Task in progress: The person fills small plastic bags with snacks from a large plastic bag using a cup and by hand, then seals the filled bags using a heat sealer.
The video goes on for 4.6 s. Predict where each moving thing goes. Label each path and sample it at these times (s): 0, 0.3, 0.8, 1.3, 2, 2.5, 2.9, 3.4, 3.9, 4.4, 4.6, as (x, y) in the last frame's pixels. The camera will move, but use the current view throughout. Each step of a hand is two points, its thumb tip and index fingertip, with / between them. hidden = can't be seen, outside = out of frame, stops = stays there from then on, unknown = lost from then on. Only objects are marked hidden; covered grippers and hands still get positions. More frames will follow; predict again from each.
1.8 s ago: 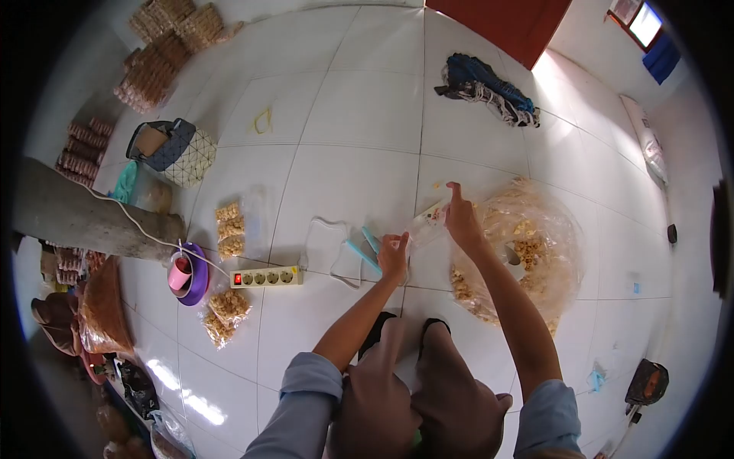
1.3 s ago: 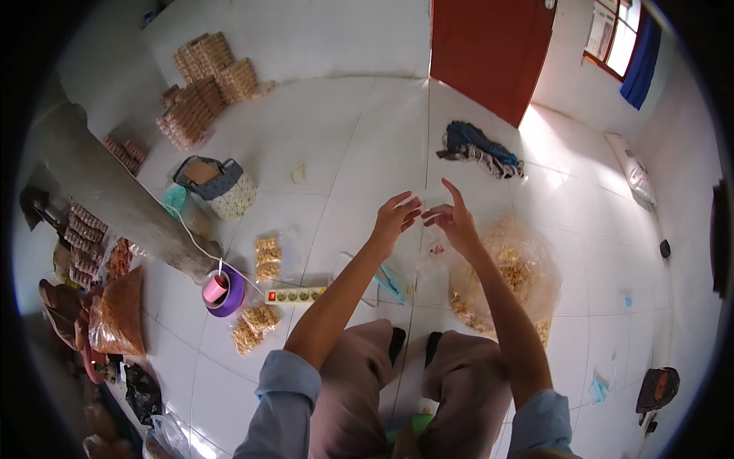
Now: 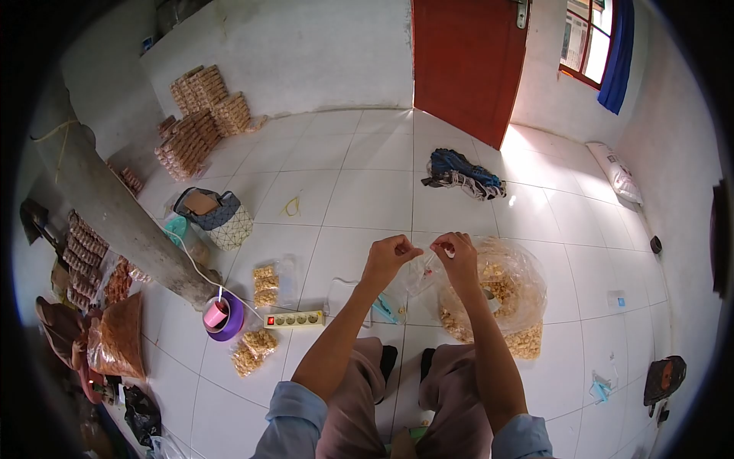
small clear plastic snack bag: (423, 265) (423, 266) (436, 274) (487, 270) (505, 269) (473, 286) (472, 291) (466, 289) (461, 289) (474, 281) (486, 274)
white scoop cup: (490, 295) (490, 295) (490, 295) (490, 295) (490, 295) (490, 295) (491, 289) (501, 281) (480, 288) (500, 281) (515, 263)
left hand: (419, 252)/(411, 253) (419, 260)/(415, 257) (427, 260)/(420, 259) (467, 254)/(467, 253) (504, 278)/(502, 264) (474, 293)/(469, 285) (471, 296)/(467, 288) (468, 291)/(462, 285) (463, 294)/(458, 286) (476, 288)/(472, 278) (484, 282)/(483, 267)
right hand: (434, 247)/(437, 243) (442, 255)/(430, 247) (478, 266)/(471, 256) (539, 282)/(534, 272) (522, 268)/(517, 260) (490, 311)/(499, 295) (495, 306)/(502, 292) (507, 288)/(509, 277) (479, 298)/(475, 289) (510, 295)/(510, 274) (525, 279)/(527, 255)

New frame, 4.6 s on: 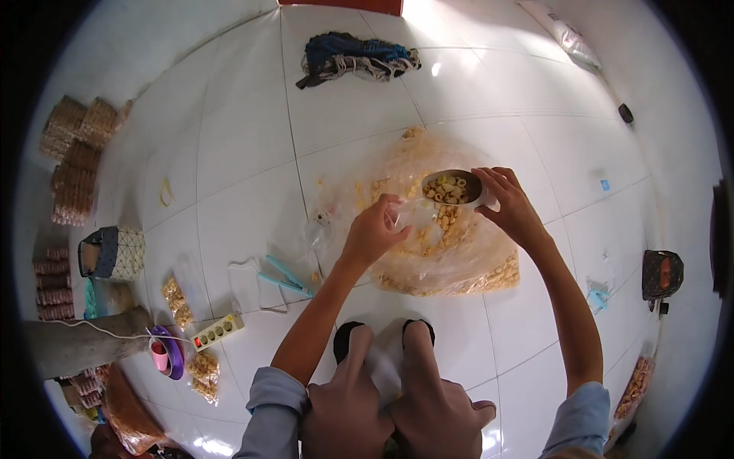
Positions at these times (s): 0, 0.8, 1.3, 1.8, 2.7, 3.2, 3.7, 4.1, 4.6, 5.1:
small clear plastic snack bag: (408, 215) (411, 209) (410, 207) (390, 204) (377, 209) (406, 199) (405, 199) (388, 204) (399, 185) (500, 291)
white scoop cup: (455, 188) (438, 194) (438, 191) (463, 193) (433, 220) (449, 178) (441, 178) (431, 216) (424, 231) (424, 231)
left hand: (408, 230)/(399, 205) (419, 222)/(411, 192) (422, 218)/(406, 193) (409, 210)/(390, 193) (396, 214)/(376, 195) (424, 215)/(406, 184) (419, 214)/(400, 188) (407, 215)/(386, 197) (435, 197)/(405, 171) (474, 312)/(468, 231)
right hand: (480, 210)/(475, 169) (473, 206)/(449, 167) (476, 200)/(448, 165) (490, 198)/(475, 178) (456, 229)/(447, 202) (487, 198)/(473, 155) (482, 193)/(461, 157) (442, 235)/(447, 213) (432, 201)/(434, 166) (599, 239)/(621, 233)

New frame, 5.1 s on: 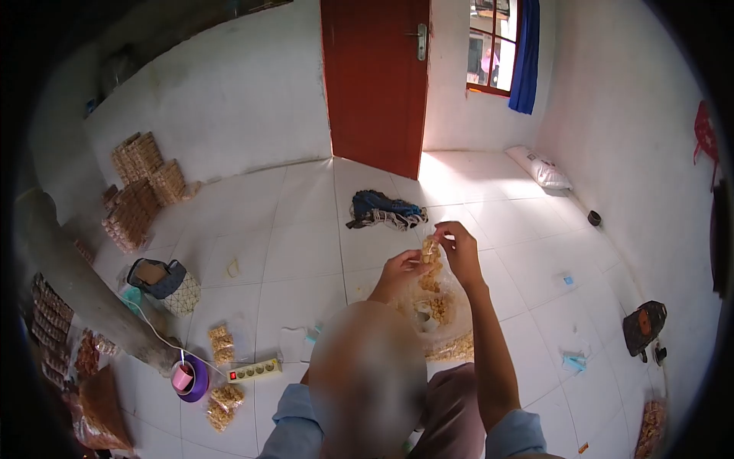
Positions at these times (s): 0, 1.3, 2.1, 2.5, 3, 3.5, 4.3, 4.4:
small clear plastic snack bag: (430, 256) (422, 277) (425, 277) (418, 281) (425, 278) (408, 282) (263, 308) (244, 321)
left hand: (428, 268)/(425, 253) (425, 273)/(423, 264) (418, 261)/(421, 261) (416, 262)/(415, 263) (418, 258)/(421, 259) (395, 264)/(400, 267) (239, 290)/(245, 291) (222, 303)/(225, 303)
right hand: (440, 235)/(440, 231) (430, 262)/(431, 257) (429, 263)/(433, 263) (422, 269)/(424, 264) (431, 262)/(433, 263) (418, 263)/(421, 263) (268, 277)/(270, 275) (242, 290)/(243, 284)

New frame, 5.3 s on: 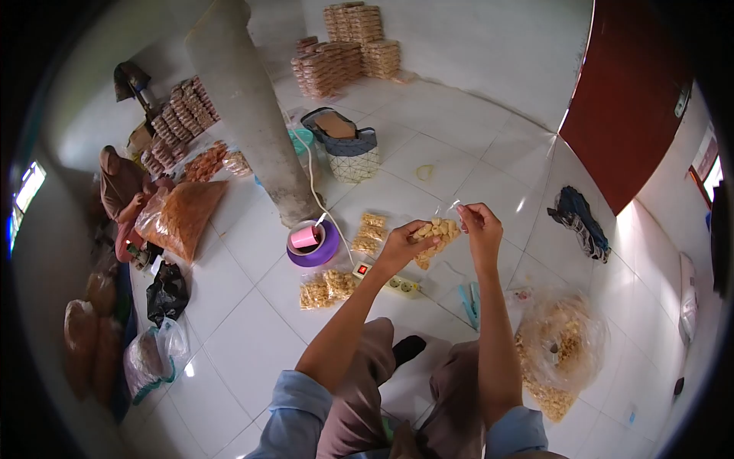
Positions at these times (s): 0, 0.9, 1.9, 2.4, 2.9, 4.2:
small clear plastic snack bag: (436, 236) (442, 299) (450, 297) (453, 301) (453, 302) (450, 275)
light blue handheld heat sealer: (470, 304) (471, 296) (469, 285) (469, 285) (469, 285) (487, 294)
left hand: (439, 242)/(432, 229) (442, 301)/(440, 294) (448, 281)/(448, 284) (448, 283)/(447, 287) (448, 289)/(449, 291) (451, 259)/(450, 261)
right hand: (460, 207)/(462, 211) (470, 297)/(480, 292) (463, 284)/(463, 284) (467, 289)/(467, 291) (469, 287)/(468, 291) (486, 301)/(486, 294)

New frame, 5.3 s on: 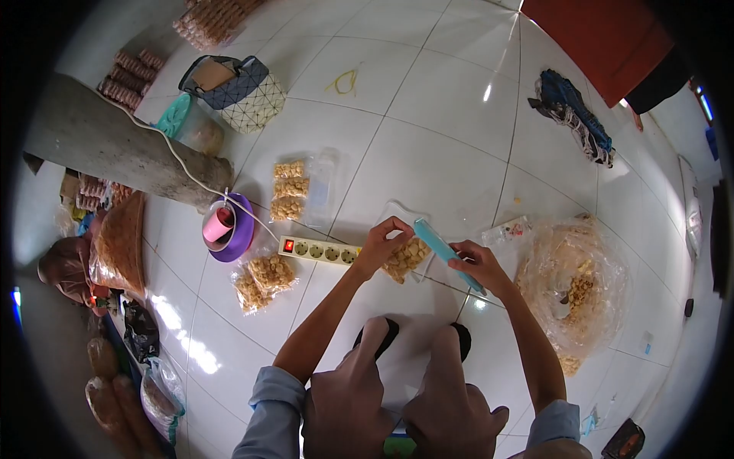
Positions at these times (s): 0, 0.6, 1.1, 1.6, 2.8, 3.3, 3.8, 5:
small clear plastic snack bag: (405, 256) (403, 262) (397, 263) (395, 265) (404, 276) (407, 278) (403, 273) (398, 256)
light blue handheld heat sealer: (447, 255) (440, 252) (433, 254) (440, 236) (413, 236) (413, 236) (413, 236) (428, 246)
left hand: (408, 233)/(408, 235) (405, 236)/(405, 239) (398, 239)/(398, 240) (390, 243)/(392, 243) (406, 258)/(401, 257) (413, 267)/(411, 258) (410, 265)/(406, 261) (394, 256)/(387, 246)
right hand: (449, 262)/(449, 250) (445, 261)/(445, 251) (437, 266)/(439, 252) (441, 256)/(456, 241) (421, 246)/(424, 245) (416, 244)/(421, 242) (439, 244)/(440, 243) (437, 256)/(453, 246)

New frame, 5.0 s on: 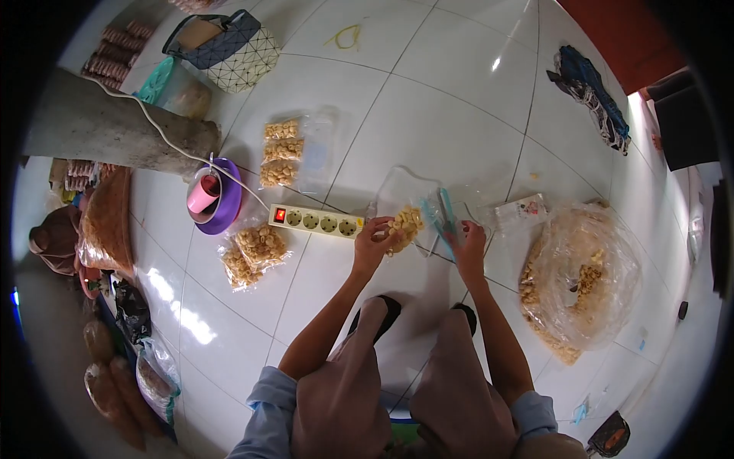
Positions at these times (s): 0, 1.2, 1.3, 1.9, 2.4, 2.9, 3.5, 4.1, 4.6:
small clear plastic snack bag: (404, 229) (408, 229) (408, 230) (407, 231) (406, 229) (402, 225) (336, 234) (236, 264) (233, 266)
left hand: (400, 230)/(392, 218) (402, 232)/(396, 217) (403, 234)/(397, 218) (403, 234)/(396, 220) (400, 232)/(394, 218) (397, 229)/(389, 216) (331, 245)/(327, 235) (231, 269)/(224, 265) (240, 292)/(233, 291)
right hand: (447, 232)/(465, 221) (449, 246)/(447, 239) (449, 245)/(447, 240) (448, 243)/(450, 240) (444, 247)/(448, 236) (445, 233)/(466, 225) (329, 244)/(336, 228) (243, 266)/(240, 247) (294, 245)/(296, 235)

